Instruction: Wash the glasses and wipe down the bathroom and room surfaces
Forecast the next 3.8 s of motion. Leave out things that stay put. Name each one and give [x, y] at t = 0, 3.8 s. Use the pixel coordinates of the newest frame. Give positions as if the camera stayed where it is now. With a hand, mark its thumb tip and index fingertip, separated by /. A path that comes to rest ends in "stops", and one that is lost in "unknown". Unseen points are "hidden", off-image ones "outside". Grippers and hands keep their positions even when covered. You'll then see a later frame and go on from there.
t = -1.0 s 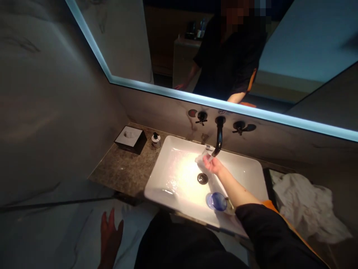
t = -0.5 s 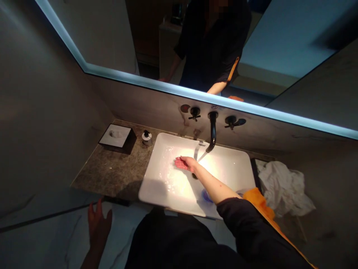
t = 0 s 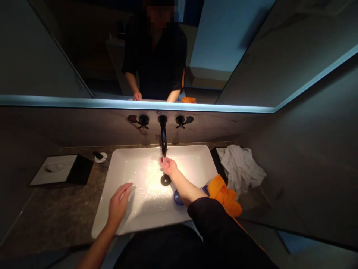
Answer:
blue-tinted drinking glass: [178, 197] [175, 157]
left hand: [128, 187]/[130, 184] [179, 158]/[175, 152]

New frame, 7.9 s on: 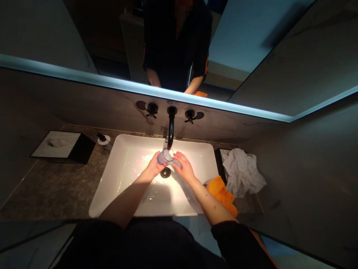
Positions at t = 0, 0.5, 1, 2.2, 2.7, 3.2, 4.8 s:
blue-tinted drinking glass: [165, 157] [167, 155] [180, 155] [170, 157] [163, 158] [158, 158] [133, 155]
left hand: [160, 151]/[164, 152] [164, 150]/[169, 153] [176, 148]/[175, 145] [167, 152]/[170, 155] [168, 167]/[163, 151] [162, 159]/[158, 152] unknown
right hand: [172, 164]/[171, 160] [176, 182]/[171, 181] [168, 204]/[165, 206] [165, 165]/[174, 150] [161, 166]/[167, 152] [160, 164]/[162, 153] [202, 169]/[202, 166]

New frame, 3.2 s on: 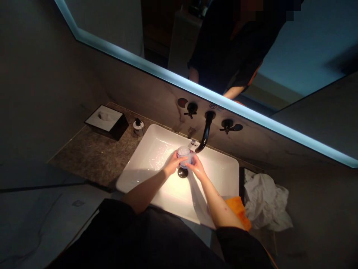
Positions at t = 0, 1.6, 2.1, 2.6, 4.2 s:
blue-tinted drinking glass: [185, 156] [160, 145] stops
blue-tinted drinking glass: [221, 204] [221, 204] [221, 204] [221, 204] [204, 160]
orange cleaning cloth: [238, 211] [238, 211] [238, 214] [240, 213] [274, 198]
small round whitish dish: hidden hidden [193, 160] [197, 177] [197, 194]
right hand: [185, 162]/[187, 152] [225, 182]/[224, 178] [225, 220]/[234, 206] [231, 220]/[232, 206] [268, 209]/[267, 195]

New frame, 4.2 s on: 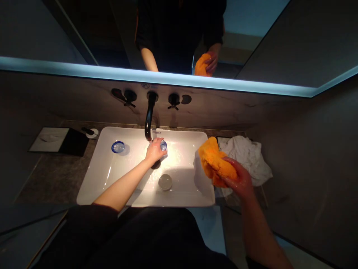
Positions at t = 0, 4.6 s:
blue-tinted drinking glass: [163, 146] [153, 151]
orange cleaning cloth: [216, 162] [181, 160]
left hand: [165, 151]/[164, 139] [145, 144]/[147, 144]
right hand: [220, 174]/[219, 161] [168, 191]/[157, 179]

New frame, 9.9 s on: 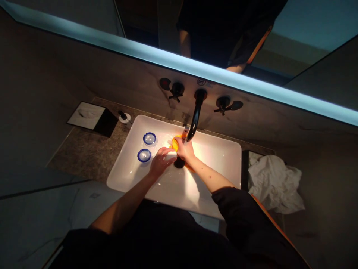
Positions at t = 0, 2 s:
orange cleaning cloth: [177, 143] [141, 180]
small round whitish dish: [166, 154] [142, 161]
left hand: [175, 158]/[173, 152] [147, 166]/[147, 157]
right hand: [175, 149]/[173, 139] [137, 186]/[129, 183]

